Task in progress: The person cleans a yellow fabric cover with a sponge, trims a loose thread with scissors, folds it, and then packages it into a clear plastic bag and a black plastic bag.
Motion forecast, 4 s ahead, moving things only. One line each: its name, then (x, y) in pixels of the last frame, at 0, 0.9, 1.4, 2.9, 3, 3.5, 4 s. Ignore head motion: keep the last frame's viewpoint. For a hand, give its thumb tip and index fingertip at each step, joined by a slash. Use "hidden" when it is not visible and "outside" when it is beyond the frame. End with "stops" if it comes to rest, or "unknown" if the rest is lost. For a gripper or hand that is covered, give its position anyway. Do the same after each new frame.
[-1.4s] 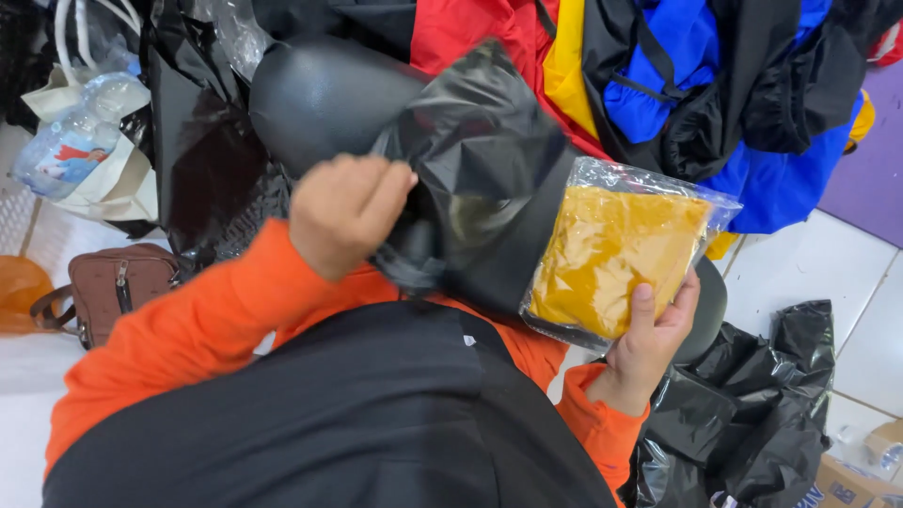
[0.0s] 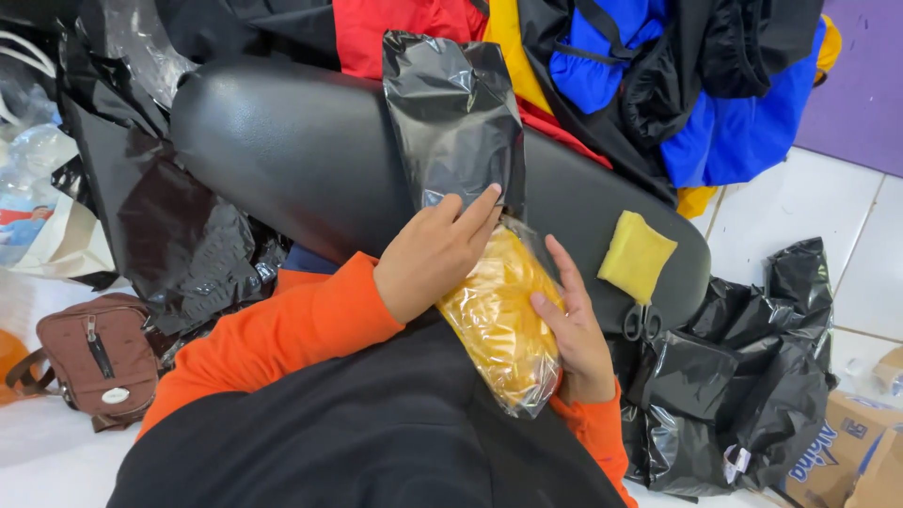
yellow fabric cover in clear plastic bag: (504, 313) (520, 297) (524, 287) hidden hidden hidden hidden
black plastic mailer bag: (454, 130) (465, 124) (471, 145) (481, 185) (472, 181) (474, 189) (475, 190)
left hand: (474, 228)/(492, 206) (487, 269)/(528, 232) (479, 265)/(523, 233) (513, 297)/(561, 270) (509, 295)/(559, 272) (461, 295)/(508, 280) (469, 308)/(487, 303)
right hand: (534, 301)/(549, 244) (547, 276)/(558, 240) (557, 335)/(595, 274) (539, 281)/(532, 271) (534, 278)/(526, 267) (498, 263)/(476, 247) (521, 278)/(565, 238)

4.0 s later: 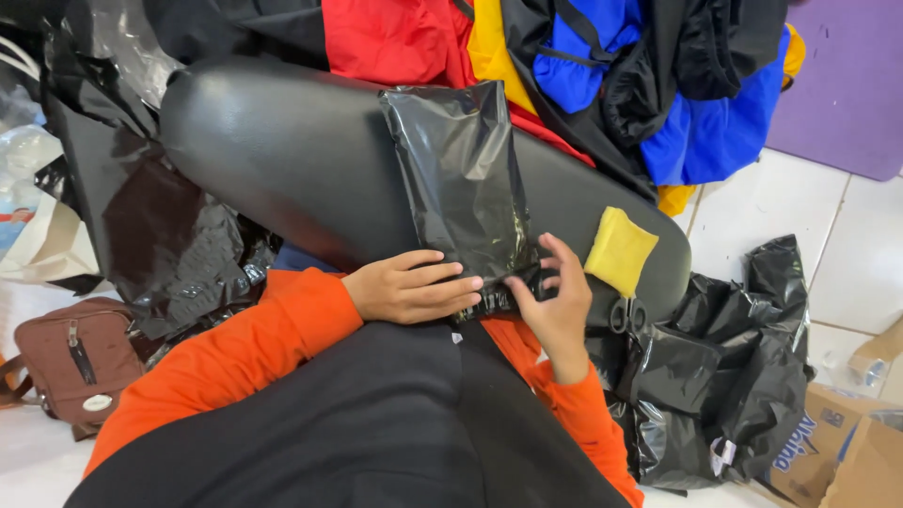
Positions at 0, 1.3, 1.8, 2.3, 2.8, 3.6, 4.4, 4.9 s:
black plastic mailer bag: (461, 190) (463, 230) (464, 229) (471, 216) (463, 210) (459, 213) (462, 211) (459, 204)
left hand: (458, 304)/(475, 299) (403, 280)/(419, 271) (405, 252)/(389, 274) (433, 243)/(458, 233) (458, 238)/(466, 186) (453, 236)/(462, 184) (451, 229)/(467, 185) (441, 207)/(461, 164)
right hand: (509, 276)/(550, 236) (492, 304)/(489, 284) (525, 260)/(515, 269) (465, 259)/(470, 213) (460, 223)/(468, 176) (456, 219)/(462, 175) (469, 217)/(471, 181) (407, 292)/(449, 201)

